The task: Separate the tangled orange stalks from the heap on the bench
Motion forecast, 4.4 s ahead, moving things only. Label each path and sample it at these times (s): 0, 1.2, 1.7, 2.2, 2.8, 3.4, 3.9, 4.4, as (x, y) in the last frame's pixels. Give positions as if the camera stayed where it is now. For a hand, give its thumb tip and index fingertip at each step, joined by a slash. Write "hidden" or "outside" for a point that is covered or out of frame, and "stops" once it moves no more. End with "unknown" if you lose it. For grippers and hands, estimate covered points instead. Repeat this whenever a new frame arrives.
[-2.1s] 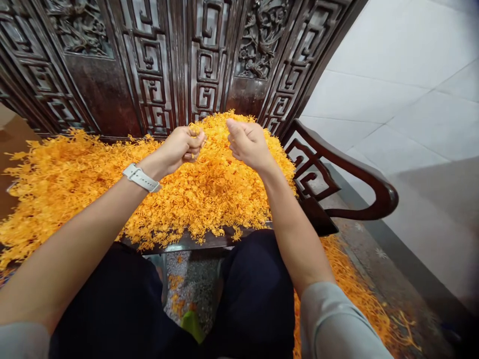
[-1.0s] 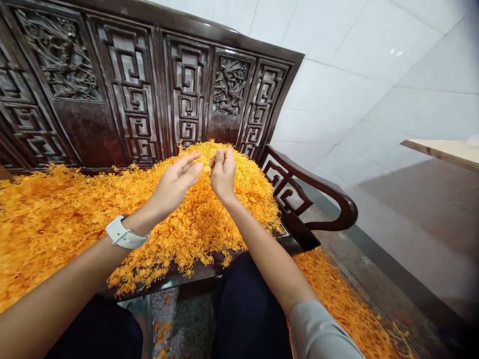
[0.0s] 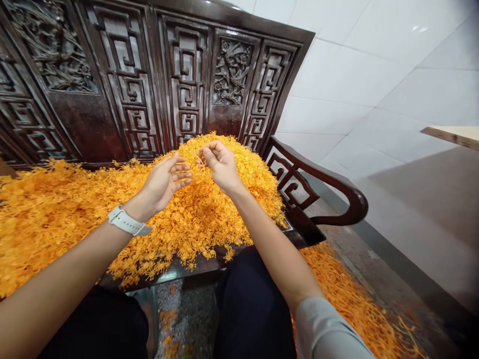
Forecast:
tangled orange stalk: hidden (197, 164) (193, 174) (193, 171) (140, 150) (60, 158) (105, 150) (127, 174)
left hand: (181, 152)/(187, 161) (195, 169)/(190, 166) (198, 168)/(195, 172) (197, 167)/(190, 172) (150, 146)/(131, 145) outside (45, 110)/(65, 148) (84, 144)/(69, 175)
right hand: (201, 148)/(203, 154) (199, 154)/(187, 161) (183, 159)/(197, 164) (193, 148)/(198, 163) (230, 109)/(229, 121) (216, 139)/(215, 136) (163, 143)/(173, 160) (132, 148)/(137, 161)

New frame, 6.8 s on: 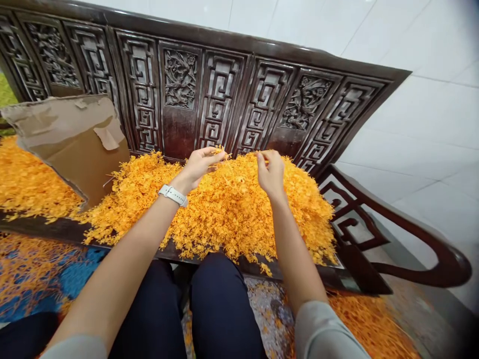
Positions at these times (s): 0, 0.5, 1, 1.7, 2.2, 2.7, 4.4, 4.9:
tangled orange stalk: (219, 156) (246, 151) (242, 149) (256, 159) (238, 177) (279, 203) (253, 164) (246, 189)
left hand: (227, 153)/(223, 156) (228, 154)/(220, 169) (242, 155)/(238, 164) (210, 145)/(212, 141) (242, 150)/(233, 162) (232, 161)/(229, 158) (245, 157)/(241, 165) (212, 149)/(212, 154)
right hand: (258, 155)/(253, 158) (251, 149)/(249, 158) (248, 148)/(245, 158) (274, 139)/(263, 155) (247, 151)/(247, 165) (282, 143)/(277, 159) (252, 155)/(248, 168) (258, 162)/(251, 183)

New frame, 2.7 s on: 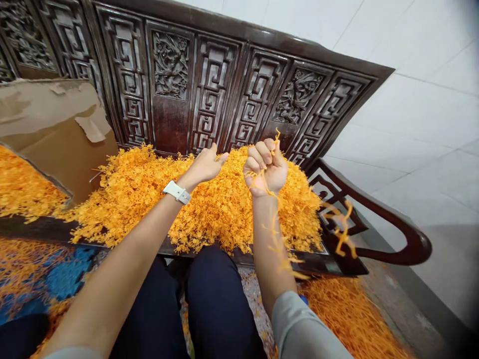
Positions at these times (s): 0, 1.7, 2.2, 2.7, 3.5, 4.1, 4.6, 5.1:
tangled orange stalk: (274, 194) (249, 156) (243, 181) (286, 157) (282, 178) (271, 179) (262, 174) (268, 176)
left hand: (227, 154)/(224, 151) (241, 149)/(237, 158) (206, 141)/(207, 146) (217, 138)/(216, 149) (278, 175)/(275, 176) (267, 168)/(266, 175) (262, 160)/(255, 169) (263, 167)/(252, 175)
right hand: (278, 135)/(273, 150) (248, 147)/(244, 160) (255, 153)/(247, 175) (294, 147)/(278, 159) (290, 162)/(276, 169) (281, 169)/(277, 171) (265, 168)/(259, 175) (267, 169)/(263, 172)

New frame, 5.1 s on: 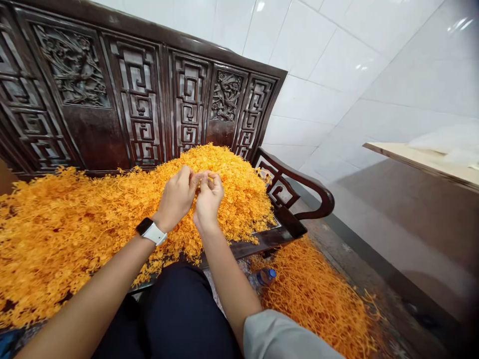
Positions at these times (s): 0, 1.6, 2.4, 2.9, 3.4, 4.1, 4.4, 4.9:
tangled orange stalk: (207, 179) (203, 188) (221, 193) (276, 186) (277, 184) (332, 176) (334, 191) (343, 215)
left hand: (199, 172)/(193, 181) (207, 168)/(201, 185) (189, 147)/(190, 170) (215, 178)/(210, 182) (241, 197)/(229, 202) (221, 212)/(208, 217) (237, 209)/(230, 209) (245, 212)/(245, 215)
right hand: (204, 173)/(203, 176) (205, 167)/(208, 177) (221, 172)/(227, 176) (251, 167)/(250, 170) (252, 168)/(254, 170) (299, 155)/(299, 163) (315, 172)/(310, 178) (324, 191)/(327, 194)

